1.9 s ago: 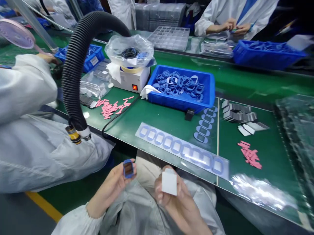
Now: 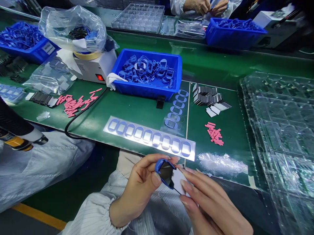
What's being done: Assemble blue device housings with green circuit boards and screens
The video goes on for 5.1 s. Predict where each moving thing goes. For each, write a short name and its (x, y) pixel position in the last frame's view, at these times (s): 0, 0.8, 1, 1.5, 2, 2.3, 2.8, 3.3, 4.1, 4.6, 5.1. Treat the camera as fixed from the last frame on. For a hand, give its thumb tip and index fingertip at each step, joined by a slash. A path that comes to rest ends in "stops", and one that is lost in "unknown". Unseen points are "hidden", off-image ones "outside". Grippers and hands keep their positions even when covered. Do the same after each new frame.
blue device housing with screen: (165, 173) (169, 172) (170, 175) (168, 176) (174, 174) (174, 176) (174, 177) (175, 178) (176, 172) (175, 174) (179, 181)
white backlight panel: (180, 181) (169, 171) (171, 174) (169, 175) (174, 173) (174, 175) (174, 176) (175, 176) (176, 171) (175, 174) (178, 181)
pink connector strip: hidden hidden hidden (220, 140) (189, 185) (191, 184) (190, 184) (190, 185) (183, 181) (184, 182) hidden
left hand: (160, 174)/(167, 157) (163, 166)/(168, 159) (164, 169)/(170, 161) (163, 169)/(169, 163) (167, 167)/(176, 161) (167, 168)/(176, 164) (168, 169)/(177, 165) (167, 169)/(178, 166) (172, 170)/(176, 159) (169, 176)/(172, 160) (175, 193)/(191, 191)
right hand: (180, 194)/(180, 185) (215, 140)/(221, 138) (214, 136)/(217, 137) (216, 135)/(216, 138) (203, 184)/(194, 186) (203, 180)/(197, 180) (201, 181)/(197, 181) (201, 181)/(194, 181) (178, 187)/(189, 173) (176, 184)/(186, 173) (181, 187)/(183, 182)

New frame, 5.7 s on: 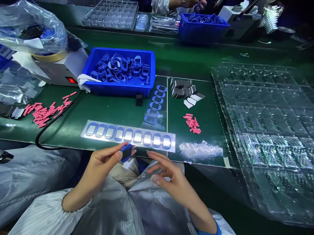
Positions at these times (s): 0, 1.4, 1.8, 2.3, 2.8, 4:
blue device housing with screen: (127, 152) (141, 162) (154, 144) (153, 136) (162, 113) (148, 114)
short clear strip of blue faceplates: (156, 104) (157, 122) (159, 124) (157, 118) (180, 119) (154, 111)
left hand: (125, 150)/(127, 143) (138, 161)/(145, 154) (150, 138)/(156, 134) (151, 131)/(155, 127) (163, 107)/(164, 105) (146, 108)/(149, 106)
right hand: (151, 174)/(148, 155) (158, 144)/(157, 135) (161, 153)/(160, 142) (161, 147)/(159, 136) (202, 137)/(199, 126) (156, 139)/(152, 127)

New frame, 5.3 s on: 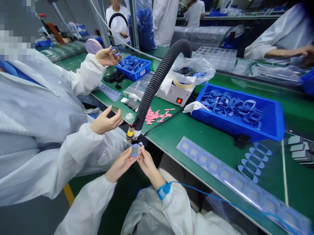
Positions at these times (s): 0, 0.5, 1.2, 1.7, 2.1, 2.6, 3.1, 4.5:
blue device housing with screen: (134, 151) (134, 150) (265, 203) (291, 212) (308, 218) (300, 208) (298, 226) outside
blue oval faceplate: (140, 151) (146, 171) outside (298, 215) (313, 221) hidden hidden hidden
left hand: (111, 118)/(118, 117) (132, 148)/(136, 146) (259, 195)/(260, 190) (292, 210)/(279, 196) (313, 225)/(302, 208) (282, 207)/outside outside outside
right hand: (139, 145)/(135, 145) (150, 167)/(141, 171) outside/(313, 221) (298, 233)/outside (302, 232)/outside (288, 222)/outside outside outside

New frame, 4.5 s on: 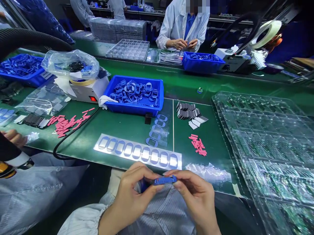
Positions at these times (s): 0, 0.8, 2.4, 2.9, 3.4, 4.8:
blue device housing with screen: (165, 180) (163, 178) hidden hidden hidden (179, 186)
green circuit board: hidden hidden hidden (233, 101) (211, 145) (181, 187)
right hand: (173, 180)/(171, 178) (165, 181)/(165, 177) (273, 131)/(260, 127) (227, 87)/(230, 86) (219, 140)/(220, 140) (191, 196)/(183, 171)

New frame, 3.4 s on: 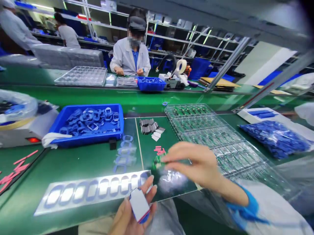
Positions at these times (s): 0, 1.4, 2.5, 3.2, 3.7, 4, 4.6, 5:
blue device housing with screen: hidden (139, 220) (145, 225) outside outside (143, 229) (141, 217) (133, 167)
green circuit board: (158, 163) (141, 219) (147, 231) outside outside (145, 234) (141, 222) (134, 165)
right hand: (163, 156)/(163, 156) (153, 224)/(137, 202) (149, 226)/(144, 220) outside/(146, 232) outside/(146, 234) (151, 230)/(144, 224) (151, 234)/(142, 207) (139, 165)/(135, 155)

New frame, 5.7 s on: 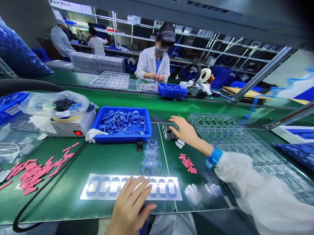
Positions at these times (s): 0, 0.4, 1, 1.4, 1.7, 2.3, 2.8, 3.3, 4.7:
short clear strip of blue faceplates: (150, 157) (145, 162) (124, 172) (125, 169) stops
long sheet of blue faceplates: (131, 187) (131, 187) (131, 187) (131, 187) (131, 187) (133, 193) (134, 194) (134, 194) (140, 195)
empty clear backing strip: hidden hidden (165, 165) (165, 165) (165, 165) (165, 165) (165, 165) (162, 154) hidden
left hand: (152, 202)/(153, 186) (132, 218)/(147, 201) (75, 224)/(100, 199) (79, 218)/(94, 196) unknown
right hand: (170, 128)/(169, 122) (166, 166)/(162, 153) (159, 183)/(154, 159) (158, 198)/(154, 166) (151, 141)/(151, 131) (150, 162)/(151, 149) (150, 150)/(150, 134) (153, 127)/(153, 122) (194, 151)/(193, 153)

